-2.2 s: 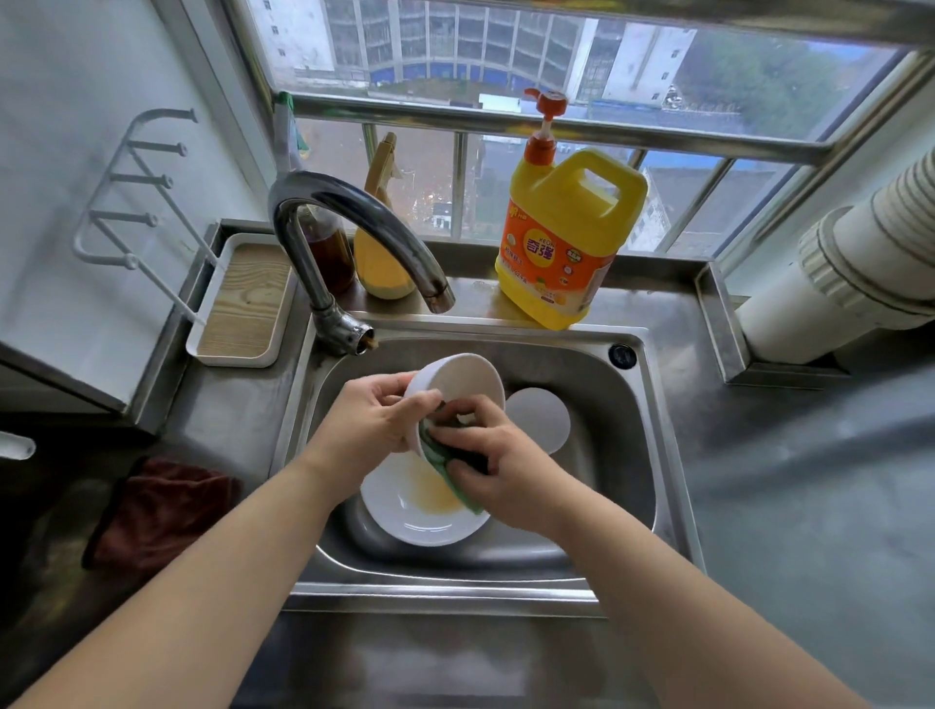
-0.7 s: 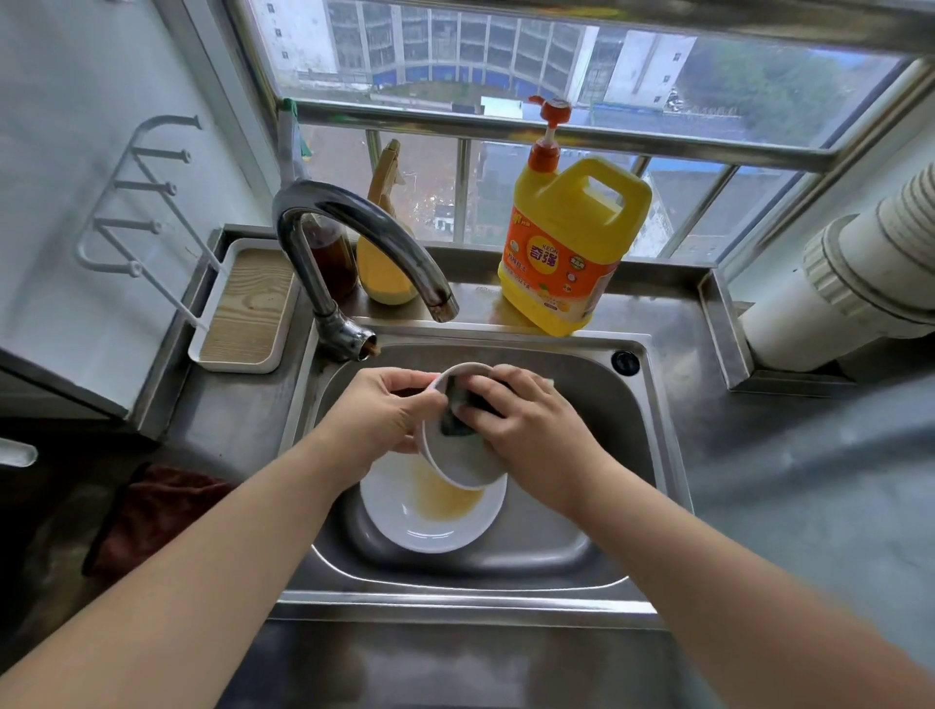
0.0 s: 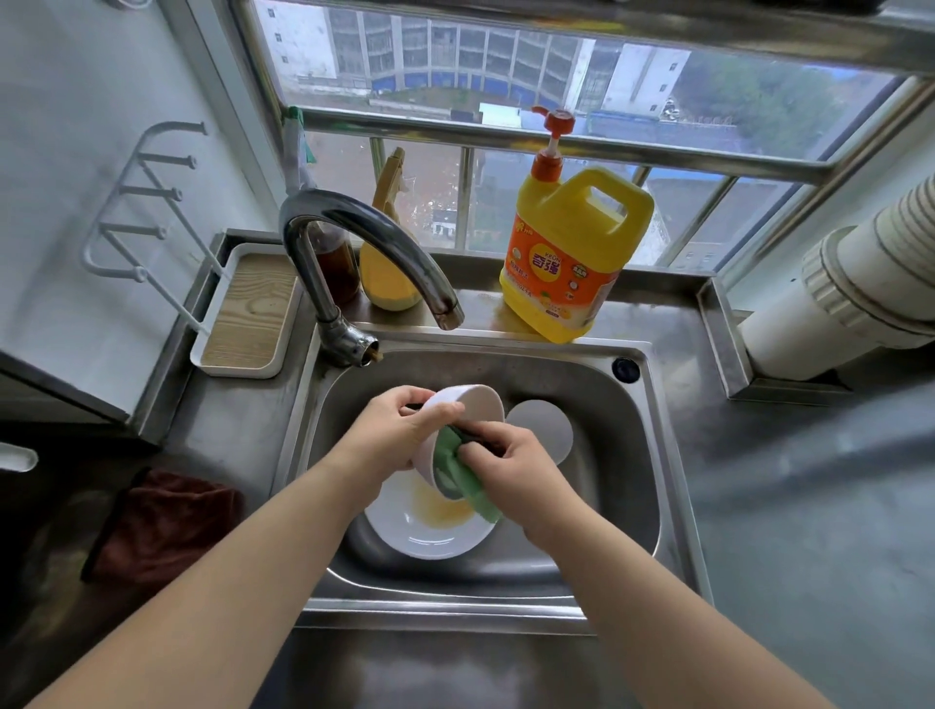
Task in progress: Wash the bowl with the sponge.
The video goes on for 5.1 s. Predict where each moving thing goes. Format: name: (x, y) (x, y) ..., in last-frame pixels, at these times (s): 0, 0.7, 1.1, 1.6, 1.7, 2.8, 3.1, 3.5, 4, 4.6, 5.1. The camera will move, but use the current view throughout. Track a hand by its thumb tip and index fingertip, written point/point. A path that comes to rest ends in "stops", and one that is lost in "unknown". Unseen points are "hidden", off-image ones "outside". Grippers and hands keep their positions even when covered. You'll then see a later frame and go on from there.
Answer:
small white bowl: (459, 428) (469, 385) (472, 390) (474, 404) (481, 395) (464, 411) (472, 430) (473, 415) (445, 412) (467, 424) (461, 424)
green scouring sponge: (463, 471) (478, 451) (483, 439) (474, 445) (482, 436) (467, 441) (466, 408) (471, 477) (508, 447) (502, 493) (535, 418)
left hand: (465, 407)/(448, 402) (455, 420)/(461, 379) (472, 421)/(463, 395) (477, 377)/(469, 411) (478, 409)/(476, 401) (458, 405)/(452, 355) (456, 414)/(479, 385) (454, 427)/(447, 380) (418, 392)/(424, 367) (454, 471)/(453, 413) (441, 407)/(450, 423)
right hand: (463, 449)/(434, 428) (466, 438)/(439, 413) (482, 404)/(468, 382) (474, 434)/(449, 407) (478, 418)/(464, 385) (481, 469)/(455, 451) (489, 425)/(461, 408) (466, 452)/(446, 445) (515, 457)/(494, 411) (507, 498)/(502, 468) (536, 426)/(516, 365)

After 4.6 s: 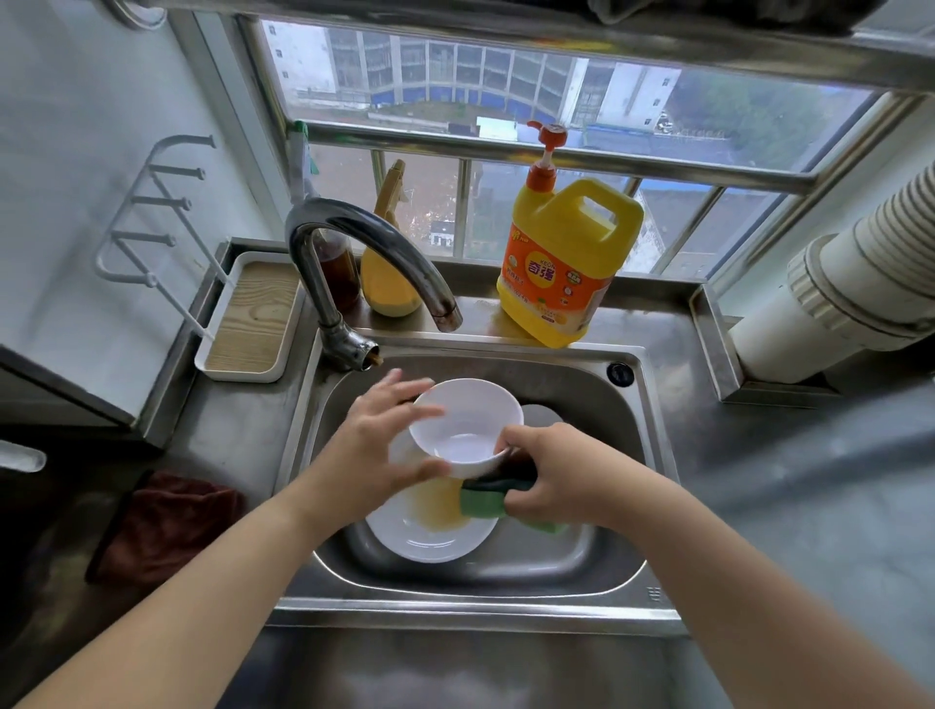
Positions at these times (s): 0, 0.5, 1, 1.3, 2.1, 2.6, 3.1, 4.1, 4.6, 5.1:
small white bowl: (466, 424) (460, 424) (476, 419) (460, 440) (477, 406) (477, 457) (487, 429) (476, 419) (492, 427) (470, 457)
green scouring sponge: (500, 491) (531, 417) (518, 375) (480, 388) (533, 410) (513, 410) (526, 373) (511, 365) (549, 405) (502, 404)
left hand: (453, 468)/(452, 413) (441, 407)/(450, 423) (453, 397)/(466, 415) (464, 399)/(485, 402) (439, 393)/(445, 403) (473, 422)/(471, 430) (476, 411)/(475, 429) (466, 408)/(463, 422) (461, 417)/(467, 413) (485, 428)/(491, 436)
right hand: (505, 496)/(499, 467) (532, 425)/(513, 366) (515, 379)/(511, 352) (467, 407)/(466, 355) (530, 394)/(521, 374) (508, 429)/(494, 366) (524, 369)/(528, 335) (512, 366)/(508, 343) (545, 396)/(521, 378) (489, 421)/(496, 373)

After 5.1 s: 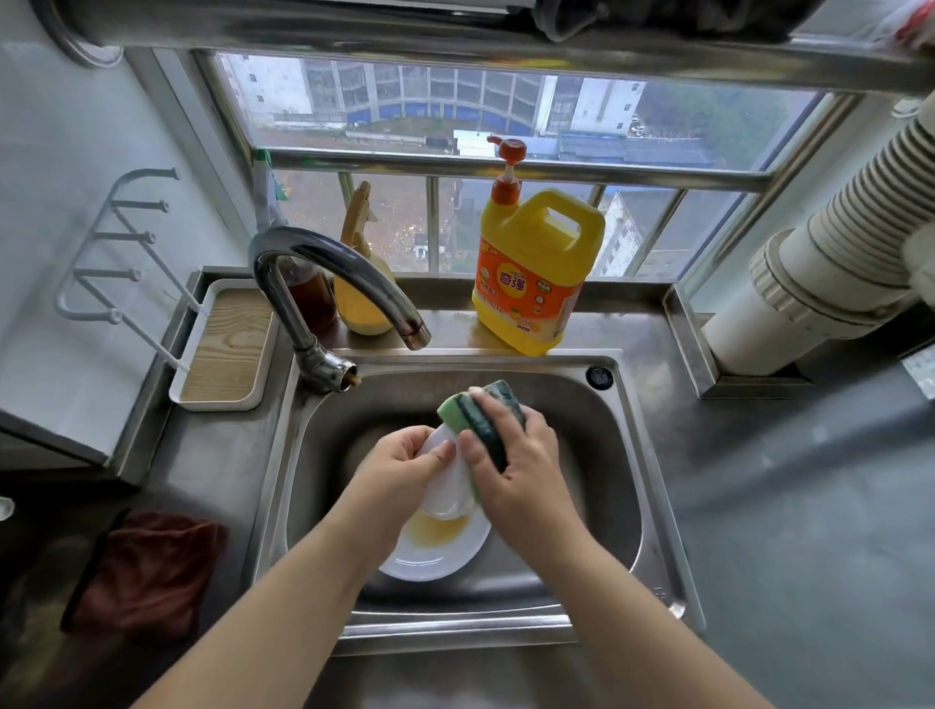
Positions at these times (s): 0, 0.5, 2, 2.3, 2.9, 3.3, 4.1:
small white bowl: (449, 472) (440, 458) (450, 452) (462, 443) (441, 439) (439, 442) (474, 440)
green scouring sponge: (476, 417) (465, 405) (475, 394) (493, 378) (466, 392) (463, 392) (532, 407)
left hand: (462, 442)/(468, 450) (456, 433)/(459, 448) (456, 426)/(464, 432) (454, 433)/(463, 447) (454, 416)/(450, 429) (454, 417)/(456, 432) (446, 474)/(452, 431)
right hand: (464, 435)/(470, 386) (454, 413)/(459, 367) (465, 401)/(461, 358) (485, 380)/(486, 356) (464, 397)/(471, 355) (459, 398)/(467, 352) (519, 397)/(506, 380)

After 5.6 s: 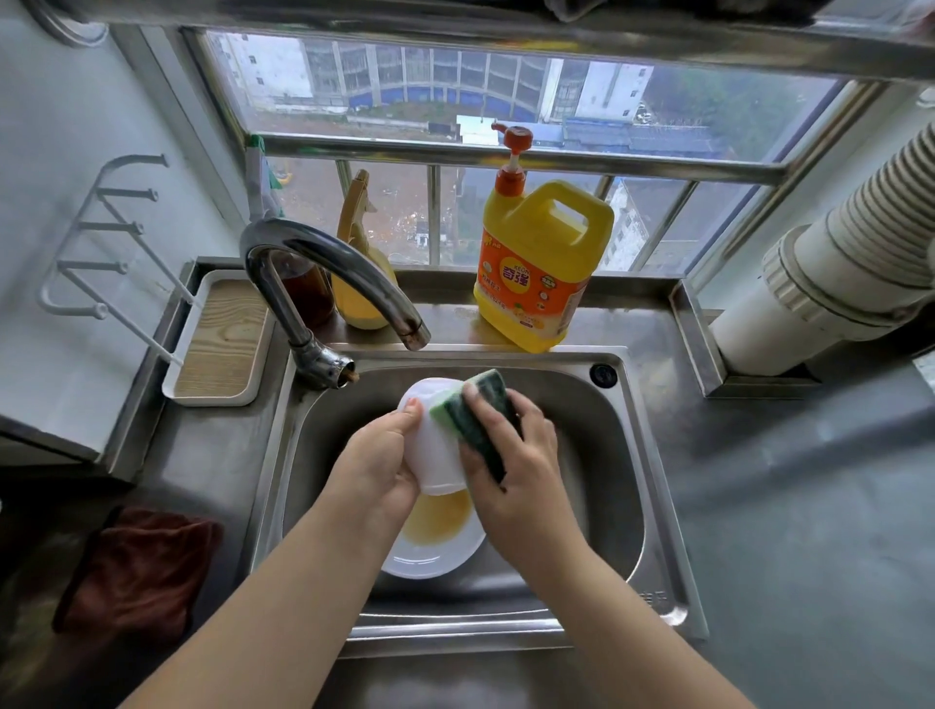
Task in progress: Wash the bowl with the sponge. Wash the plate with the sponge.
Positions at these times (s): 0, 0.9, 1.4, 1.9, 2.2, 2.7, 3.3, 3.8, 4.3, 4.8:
small white bowl: (435, 436) (431, 429) (441, 445) (456, 455) (482, 453) (516, 437) (526, 432) stops
green scouring sponge: (475, 415) (485, 432) (509, 431) (536, 510) (564, 496) (539, 511) (541, 500) (518, 502) (471, 511) (514, 503)
white plate: (432, 522) (432, 522) (432, 522) (432, 522) (432, 522) (432, 522) (432, 522) (419, 491) stops
left hand: (418, 401)/(445, 408) (415, 404)/(426, 409) (416, 415)/(431, 419) (445, 431)/(455, 438) (485, 465)/(482, 461) (506, 467)/(513, 446) (387, 504)/(382, 492) (360, 518)/(349, 511) (357, 509)/(336, 499) (350, 512)/(356, 504)
right hand: (461, 445)/(465, 385) (476, 452)/(475, 394) (493, 448)/(508, 390) (526, 516)/(528, 465) (550, 510)/(561, 431) (536, 520)/(522, 471) (533, 503)/(533, 450) (508, 511)/(514, 466) (462, 518)/(469, 483) (502, 508)/(513, 479)

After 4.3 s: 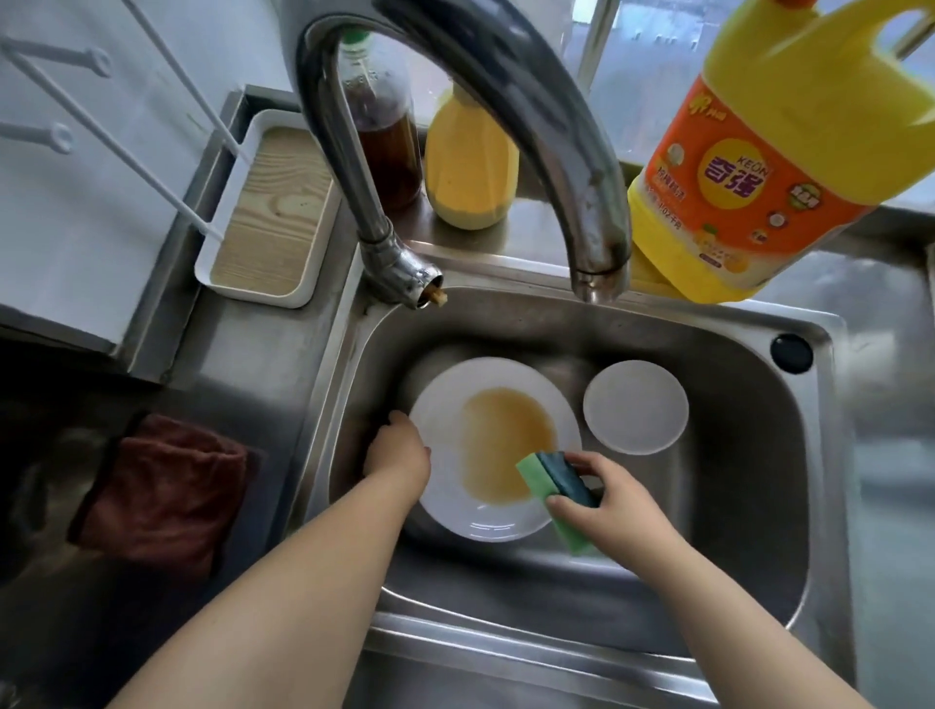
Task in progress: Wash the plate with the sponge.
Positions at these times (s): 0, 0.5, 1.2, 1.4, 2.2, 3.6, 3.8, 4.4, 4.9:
green scouring sponge: (558, 490) (620, 498) (634, 522) (621, 519) (530, 519) (637, 492) (607, 461) (594, 479) (608, 516)
white plate: (494, 449) (495, 450) (485, 482) (488, 496) (552, 472) (563, 464) (575, 451) (596, 454) (585, 469)
left hand: (416, 445)/(394, 427) (408, 449)/(416, 441) (415, 416)/(419, 419) (416, 416)/(420, 420) (460, 497)/(477, 466) (448, 470)/(472, 436) (466, 462)/(492, 429) (480, 452)/(510, 427) (459, 457)/(487, 433)
right hand: (547, 498)/(559, 452) (604, 501)/(623, 465) (619, 523)/(638, 482) (607, 525)/(627, 478) (534, 552)/(520, 485) (649, 517)/(621, 456) (607, 482)/(607, 414) (601, 506)/(594, 432) (591, 536)/(607, 428)

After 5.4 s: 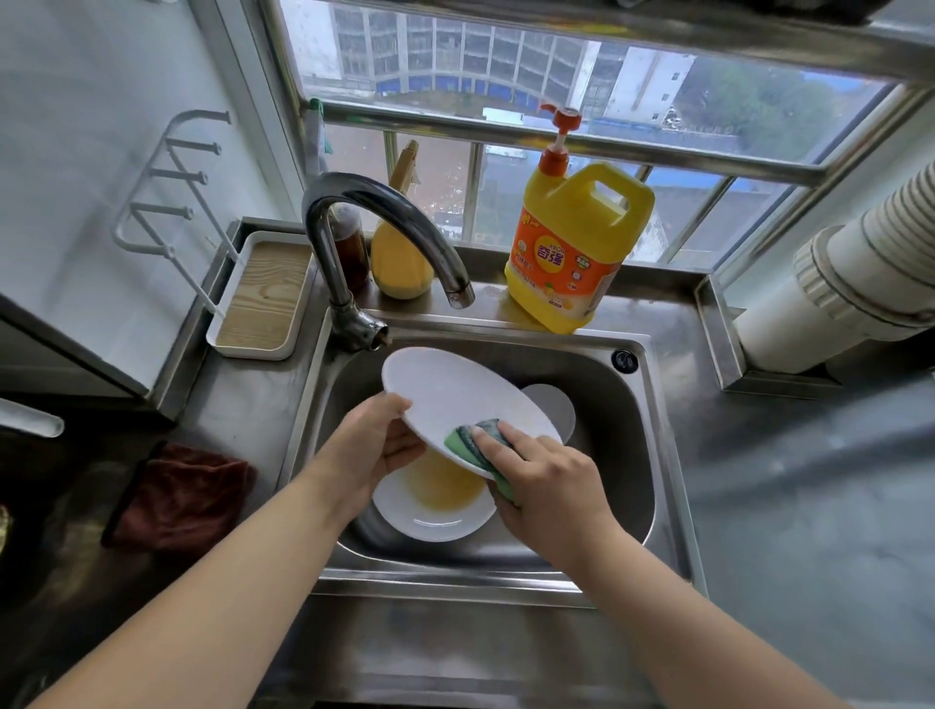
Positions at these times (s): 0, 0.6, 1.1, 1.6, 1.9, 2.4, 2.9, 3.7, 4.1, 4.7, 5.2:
green scouring sponge: (481, 449) (468, 450) (469, 454) (520, 427) (458, 449) (464, 445) (515, 418) (459, 441) (523, 421) (522, 420) (488, 435)
white plate: (469, 414) (464, 404) (465, 408) (466, 396) (460, 395) (459, 395) (462, 404) (471, 415) (466, 421) (472, 398) (453, 400)
left hand: (408, 404)/(427, 399) (435, 453)/(440, 394) (432, 454)/(439, 399) (425, 450)/(433, 392) (423, 444)/(434, 390) (418, 443)/(431, 387) (413, 438)/(427, 393) (410, 430)/(430, 397) (385, 404)/(417, 381) (460, 437)/(455, 399) (462, 472)/(451, 408)
right hand: (492, 492)/(478, 442) (469, 464)/(455, 421) (463, 453)/(464, 437) (520, 434)/(524, 415) (458, 468)/(453, 439) (460, 465)/(459, 425) (521, 432)/(510, 397) (462, 469)/(447, 428) (524, 424)/(508, 397) (509, 425)/(525, 393) (484, 432)/(504, 407)

